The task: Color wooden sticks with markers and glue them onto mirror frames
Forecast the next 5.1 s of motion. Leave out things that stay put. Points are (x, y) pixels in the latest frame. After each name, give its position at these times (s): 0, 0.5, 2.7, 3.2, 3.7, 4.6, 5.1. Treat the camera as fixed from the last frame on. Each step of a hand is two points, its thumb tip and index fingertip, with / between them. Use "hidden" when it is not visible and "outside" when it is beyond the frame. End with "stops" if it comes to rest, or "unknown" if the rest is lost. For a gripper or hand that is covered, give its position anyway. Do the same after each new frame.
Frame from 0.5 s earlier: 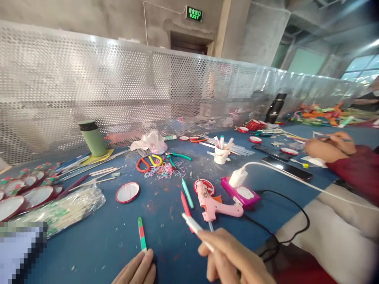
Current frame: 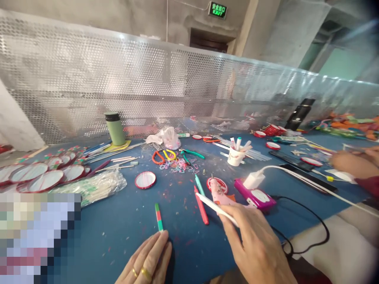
white marker with green end: (217, 209) (197, 211) (180, 213) stops
pink glue gun: (224, 198) (224, 198) hidden hidden (223, 208) (194, 209) (193, 210)
right hand: (226, 217)/(219, 212) (213, 214)/(209, 213) unknown

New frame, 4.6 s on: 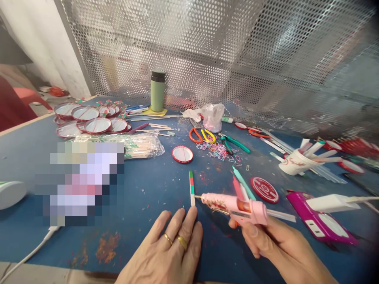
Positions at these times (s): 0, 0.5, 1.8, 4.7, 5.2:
pink glue gun: (240, 208) (238, 208) (238, 211) (277, 205) (277, 205)
left hand: (201, 260)/(199, 225) (197, 254)/(199, 225) (209, 270)/(199, 225) unknown
right hand: (243, 222)/(237, 230) (242, 223)/(242, 240) (243, 227)/(254, 253) (298, 230)/(292, 209) (257, 246)/(229, 231)

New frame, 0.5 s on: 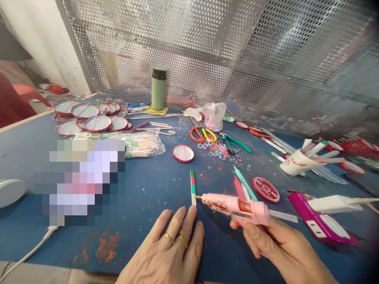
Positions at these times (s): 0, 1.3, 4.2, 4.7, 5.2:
pink glue gun: (240, 208) (240, 211) (278, 205) stops
left hand: (198, 255)/(201, 225) (211, 270)/(201, 225) unknown
right hand: (245, 224)/(244, 241) (246, 228)/(256, 254) (300, 231)/(294, 210) (260, 248)/(231, 232) (264, 250)/(237, 234)

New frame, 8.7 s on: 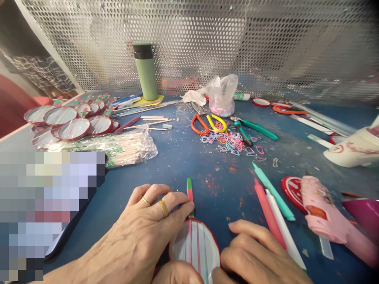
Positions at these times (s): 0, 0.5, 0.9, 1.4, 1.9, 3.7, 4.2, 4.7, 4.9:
left hand: (202, 282)/(194, 213) (197, 281)/(195, 209) (197, 282)/(195, 209) (193, 281)/(195, 211) outside/(194, 210) (187, 269)/(187, 218) (187, 274)/(187, 218) stops

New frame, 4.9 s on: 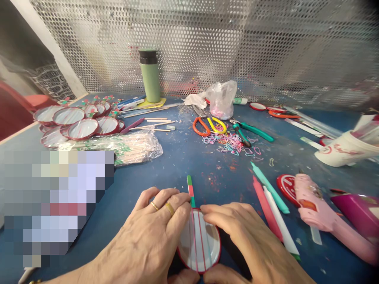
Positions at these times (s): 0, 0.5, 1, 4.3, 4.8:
left hand: (197, 262)/(194, 213) (194, 257)/(194, 213) (185, 268)/(187, 209) unknown
right hand: (202, 268)/(202, 220) (201, 266)/(201, 219) (207, 268)/(211, 212) unknown

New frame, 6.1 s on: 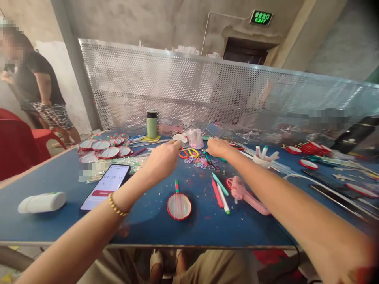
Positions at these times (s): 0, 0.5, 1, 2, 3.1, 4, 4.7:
green-handled cutters: (212, 158) (209, 159) hidden hidden (187, 165) (183, 167) (183, 169)
plain wooden stick: (181, 144) (172, 155) (176, 149) (180, 156) (174, 145) (178, 149) (177, 151)
left hand: (176, 151)/(179, 153) (170, 157)/(171, 163) (169, 155)/(173, 159) (187, 160)/(184, 169) (168, 151)/(174, 153) (172, 155)/(171, 162) (172, 155)/(172, 163)
right hand: (207, 150)/(209, 149) (203, 157)/(208, 157) unknown

